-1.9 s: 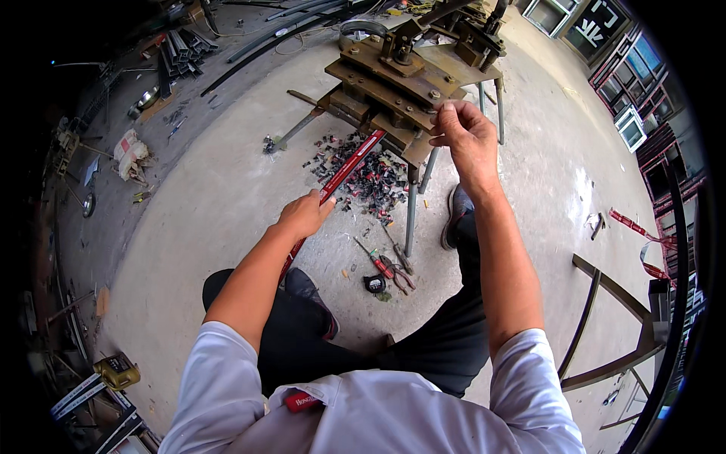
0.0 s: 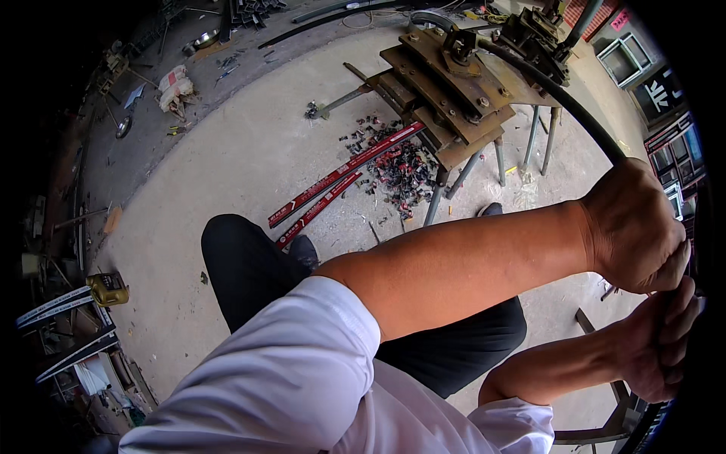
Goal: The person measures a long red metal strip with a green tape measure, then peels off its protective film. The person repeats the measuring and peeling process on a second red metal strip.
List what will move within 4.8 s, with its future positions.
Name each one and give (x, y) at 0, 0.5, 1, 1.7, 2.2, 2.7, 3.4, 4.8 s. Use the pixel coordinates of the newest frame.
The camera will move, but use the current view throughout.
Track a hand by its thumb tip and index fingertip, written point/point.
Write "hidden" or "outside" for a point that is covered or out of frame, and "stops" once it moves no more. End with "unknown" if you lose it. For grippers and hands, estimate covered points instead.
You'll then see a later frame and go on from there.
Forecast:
red metal strip with dark back: (340, 173) (340, 173) (340, 173) (340, 173) (370, 160) (371, 159) (338, 181) (342, 192)
long dark lever handle of the punch press: (571, 106) (565, 134) (557, 120) (497, 165) (528, 182) hidden hidden hidden
left hand: (682, 238)/(660, 228) (637, 279)/(620, 269) (645, 285)/(624, 273) (436, 202)/(444, 172) (370, 168)/(358, 162) (370, 167)/(355, 163) (334, 192)/(323, 186) (330, 202)/(325, 179)

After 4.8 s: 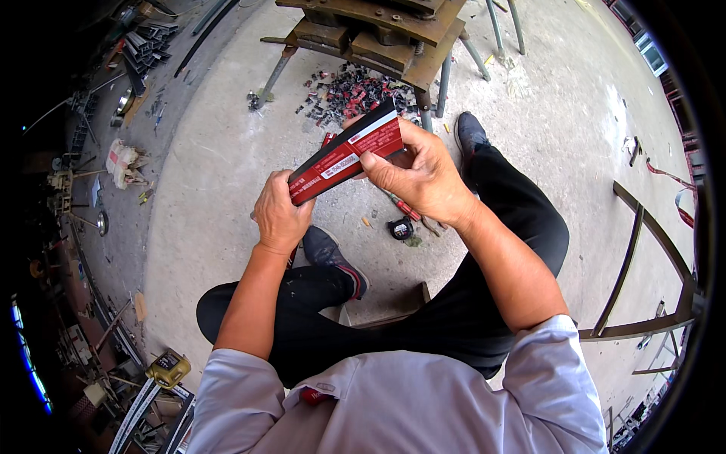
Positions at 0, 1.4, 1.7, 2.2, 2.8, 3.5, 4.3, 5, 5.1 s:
red metal strip with dark back: (316, 179) (330, 171) (334, 173) (342, 170) (344, 170) (297, 145) (314, 138) (319, 123) (311, 114)
left hand: (313, 191)/(293, 172) (323, 191)/(306, 168) (334, 192)/(320, 169) (346, 194)/(331, 174) (347, 193)/(334, 176) (321, 153)/(322, 145) (328, 147)/(341, 139) (315, 127)/(319, 123) (304, 125)/(307, 121)
right hand: (362, 160)/(352, 138) (364, 153)/(365, 127) (359, 156)/(373, 118) (357, 155)/(378, 120) (359, 154)/(379, 118) (367, 165)/(373, 154) (350, 206)/(366, 196) (367, 181)/(381, 168) (375, 166)/(387, 149)

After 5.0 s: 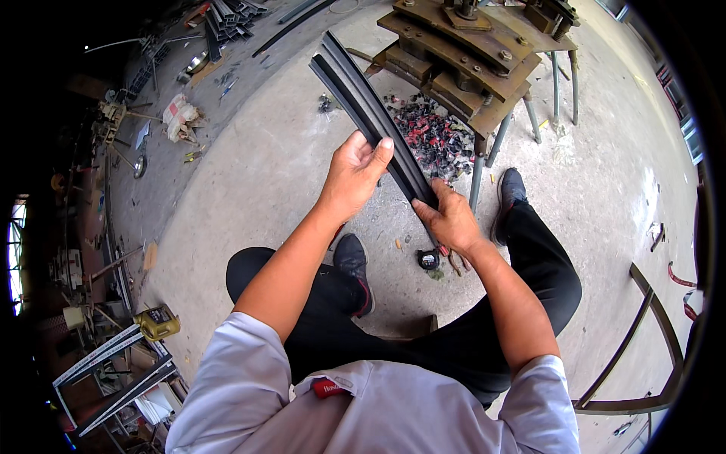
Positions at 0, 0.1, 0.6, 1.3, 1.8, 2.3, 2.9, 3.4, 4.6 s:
red metal strip with dark back: (388, 141) (384, 131) (408, 162) (410, 153) (410, 159) (404, 168) (401, 157) (401, 180) (395, 180)
left hand: (390, 141)/(392, 139) (382, 137)/(382, 135) (385, 166)/(373, 141) (369, 188)/(355, 182) (370, 192)/(351, 182) (374, 195)/(356, 191) (354, 178)/(350, 171) (380, 205)/(368, 205) (376, 194)/(369, 209)
right hand: (417, 203)/(430, 195) (426, 192)/(440, 180) (453, 172)/(447, 161) (447, 150)/(468, 133) (474, 137)/(482, 147) (464, 137)/(462, 131) (462, 148)/(464, 127) (446, 122)/(449, 130) (423, 123)/(435, 135)

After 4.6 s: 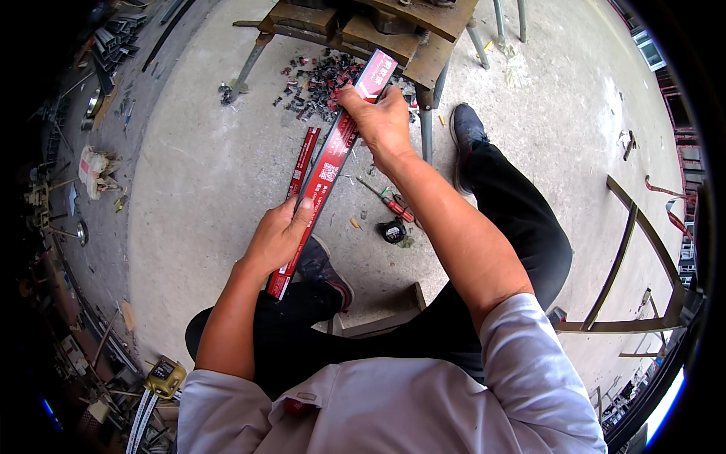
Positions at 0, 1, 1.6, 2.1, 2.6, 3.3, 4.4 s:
red metal strip with dark back: (328, 171) (324, 168) (325, 168) (323, 168) (302, 153) (312, 165) (319, 173)
left hand: (309, 200)/(308, 212) (306, 196)/(304, 203) (308, 197)/(305, 205) (305, 196)/(297, 209) (271, 171)/(253, 170) (293, 183)/(274, 198) (310, 197)/(293, 208)
right hand: (344, 89)/(363, 97) (344, 86)/(360, 98) (343, 88)/(361, 99) (346, 86)/(360, 98) (373, 84)/(364, 94) (370, 89)/(361, 98) (334, 93)/(344, 99)

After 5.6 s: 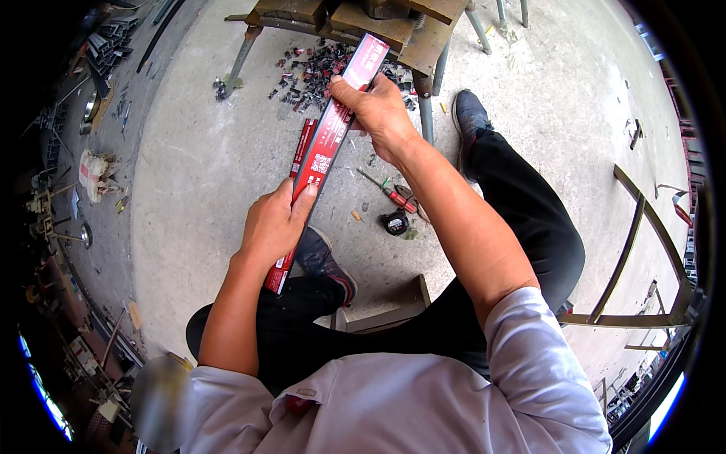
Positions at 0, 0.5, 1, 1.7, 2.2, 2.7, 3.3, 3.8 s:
left hand: (313, 188)/(297, 201) (315, 190)/(301, 201) (318, 190)/(303, 198) (320, 193)/(304, 202) (318, 181)/(303, 196) (323, 162)/(309, 176) (323, 161)/(308, 173) (310, 179)/(293, 196)
right hand: (329, 82)/(338, 86) (330, 83)/(337, 87) (332, 78)/(342, 89) (329, 86)/(336, 101) (331, 74)/(335, 92) (323, 86)/(326, 105) (323, 86)/(328, 103) (314, 103)/(322, 115)

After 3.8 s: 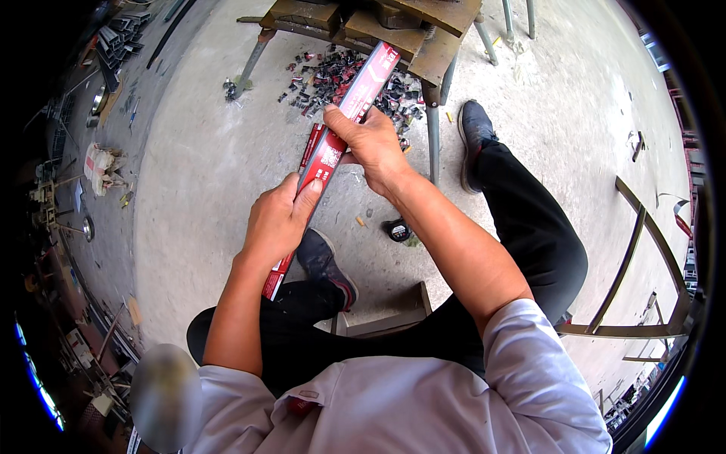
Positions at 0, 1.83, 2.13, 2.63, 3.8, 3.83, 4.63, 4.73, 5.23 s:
red metal strip with dark back: (321, 165) (221, 189) (264, 173) (295, 152) (227, 124) (229, 123) (253, 119) (244, 121) (176, 190)
black tape measure with green blade: (398, 230) (392, 226) (361, 199) (364, 227) (304, 282) (302, 286) (317, 297) (313, 301) (363, 246)
left hand: (318, 182)/(301, 199) (227, 168)/(248, 168) (281, 162)/(291, 171) (357, 179)/(349, 172) (206, 147)/(274, 142) (210, 147)/(277, 143) (230, 152)/(308, 139) (226, 164)/(303, 139) (78, 213)/(130, 162)
right hand: (325, 108)/(333, 121) (397, 234)/(393, 220) (356, 212)/(362, 186) (351, 209)/(349, 150) (305, 188)/(298, 195) (304, 188)/(295, 194) (311, 194)/(299, 197) (310, 196)/(298, 199) (349, 214)/(353, 215)

